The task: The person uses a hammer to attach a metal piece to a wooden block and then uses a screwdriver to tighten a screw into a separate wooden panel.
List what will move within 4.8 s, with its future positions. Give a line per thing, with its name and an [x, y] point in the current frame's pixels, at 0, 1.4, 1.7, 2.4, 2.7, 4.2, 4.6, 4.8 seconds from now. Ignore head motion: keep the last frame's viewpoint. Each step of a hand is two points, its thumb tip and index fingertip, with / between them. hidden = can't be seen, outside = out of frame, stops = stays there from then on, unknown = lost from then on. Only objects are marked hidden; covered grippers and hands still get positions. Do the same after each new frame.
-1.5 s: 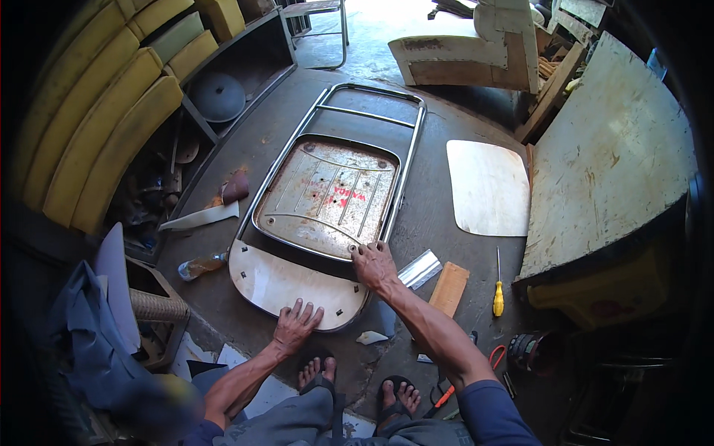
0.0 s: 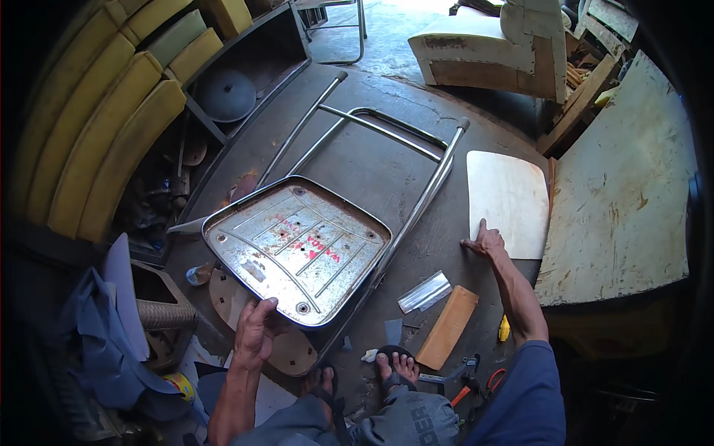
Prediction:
metal folding chair: [299, 248] [314, 190] [319, 189] [305, 191] [293, 187] [284, 200] [275, 199] [296, 212]
rounded square plywood seat panel: [508, 204] [499, 206] [492, 208] [554, 188] [535, 282] [237, 213] [230, 221] [238, 239]
left hand: [271, 298]/[276, 289] [291, 187]/[296, 196] [287, 192]/[292, 198] [294, 187]/[301, 193] [311, 187]/[311, 195] [270, 158]/[287, 174] [208, 190]/[200, 185] [269, 232]/[284, 222]
right hand: [468, 240]/[487, 222] [458, 228]/[476, 217] [503, 243]/[537, 245] [572, 285]/[579, 267] [629, 301]/[633, 282] [260, 202]/[237, 176] [286, 207]/[273, 180] [281, 237]/[285, 221]

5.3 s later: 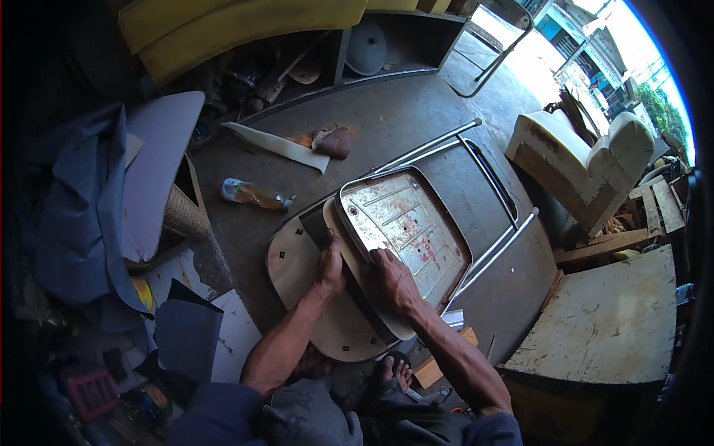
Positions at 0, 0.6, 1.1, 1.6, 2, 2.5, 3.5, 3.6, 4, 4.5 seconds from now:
metal folding chair: [404, 239] [401, 235] [398, 242] [398, 242] [398, 241] [397, 242] [390, 234] [391, 235] [406, 244] [400, 242]
left hand: [331, 231]/[350, 230] [330, 223]/[359, 216] [328, 220]/[357, 213] [352, 231]/[346, 231] [343, 232]/[346, 230] [319, 198]/[310, 187] [311, 186]/[314, 183] [313, 188]/[316, 189] [347, 234]/[349, 231] [349, 240]/[349, 235]
right hand: [367, 268]/[373, 262] [359, 273]/[363, 261] [391, 320]/[396, 311] [424, 328]/[436, 320] [416, 319]/[404, 312] [405, 316]/[407, 303] [383, 311]/[394, 296] [384, 311]/[395, 296] [403, 315]/[407, 298] [408, 318]/[410, 302]

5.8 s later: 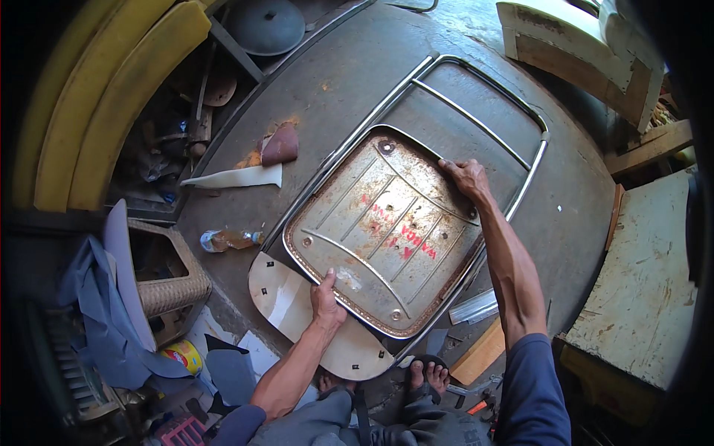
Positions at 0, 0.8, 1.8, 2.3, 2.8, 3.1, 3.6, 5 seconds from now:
metal folding chair: [385, 229] [387, 231] [368, 202] [369, 202] [369, 204] [371, 206] [369, 206] [391, 226]
left hand: [333, 271]/[335, 262] [327, 268]/[333, 262] [306, 237]/[312, 232] [305, 236]/[310, 230] [307, 237]/[314, 232] [308, 241]/[312, 234] [304, 240]/[308, 233] [334, 256]/[340, 249]
right hand: [441, 163]/[448, 169] [443, 175]/[451, 168] [465, 430]/[463, 427] [487, 429]/[489, 425] [555, 410]/[556, 407] [524, 405]/[530, 402] [527, 405]/[531, 403] [552, 405]/[555, 404]

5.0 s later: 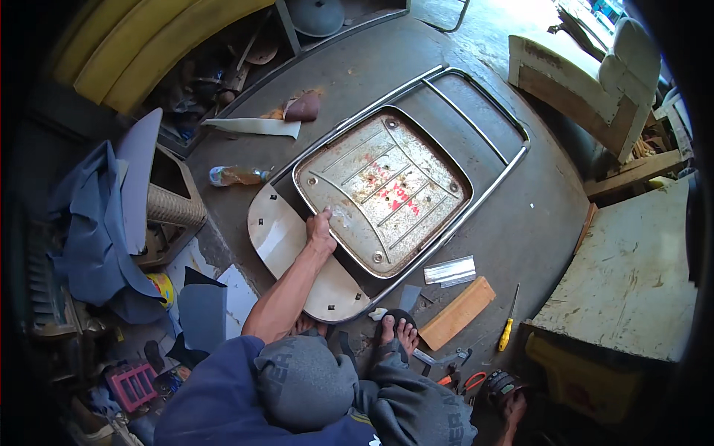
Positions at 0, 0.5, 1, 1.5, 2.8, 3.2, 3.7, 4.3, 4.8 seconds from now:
blue pen: hidden [447, 231] [318, 175] [319, 174] [384, 254] [380, 258] [384, 261] [398, 263] [391, 257]
left hand: [328, 207]/[333, 203] [335, 207]/[328, 201] [344, 213]/[333, 202] [343, 213]/[332, 200] [337, 207]/[330, 202] stops
right hand: [515, 401]/[518, 401] [444, 238]/[447, 230] [321, 176]/[329, 172] [324, 179]/[323, 171] [388, 259]/[389, 257] [378, 276]/[380, 260] [387, 281]/[380, 270] [391, 263]/[393, 257] [390, 257]/[392, 255]

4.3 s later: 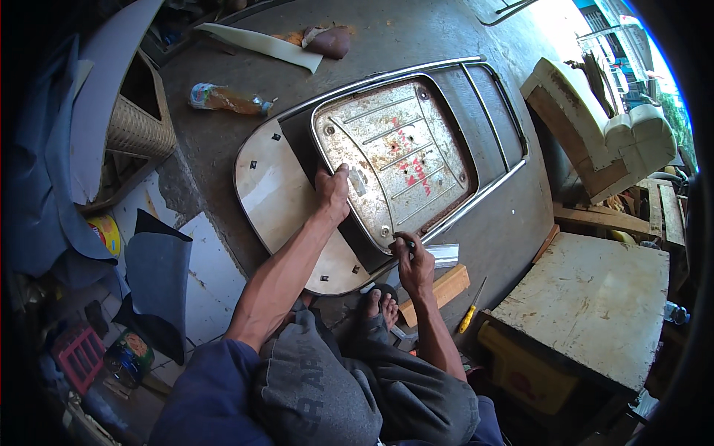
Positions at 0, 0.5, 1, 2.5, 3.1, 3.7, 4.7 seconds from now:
blue pen: [404, 243] [395, 234] [397, 235] [403, 250] [414, 255] stops
left hand: [347, 166]/[341, 153] [346, 164]/[340, 154] [348, 163]/[344, 158] [311, 141]/[314, 138] [309, 120]/[305, 110] [308, 121]/[303, 109] [303, 119]/[301, 108]
right hand: [398, 242]/[399, 235] [395, 235]/[395, 232] [397, 234]/[396, 231] [394, 233]/[392, 239] [402, 239]/[402, 245] stops

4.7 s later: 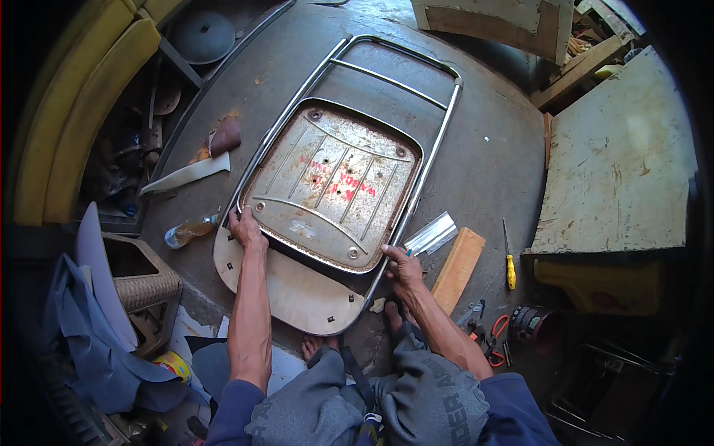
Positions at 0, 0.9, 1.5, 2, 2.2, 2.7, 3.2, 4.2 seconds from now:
blue pen: [408, 253] [407, 253] [411, 145] [408, 147] [412, 143] [324, 111] [323, 109] [345, 259]
left hand: [248, 207]/[242, 200] [307, 232]/[307, 221] [307, 236]/[305, 225] [308, 237]/[306, 227] [309, 236]/[307, 226] [314, 242]/[311, 233] unknown
right hand: [384, 248]/[390, 252] [386, 247]/[391, 254] [404, 139]/[409, 143] [404, 142]/[409, 145] [407, 134]/[410, 139] [318, 105]/[325, 108] [319, 107]/[324, 109] [347, 280]/[341, 266]

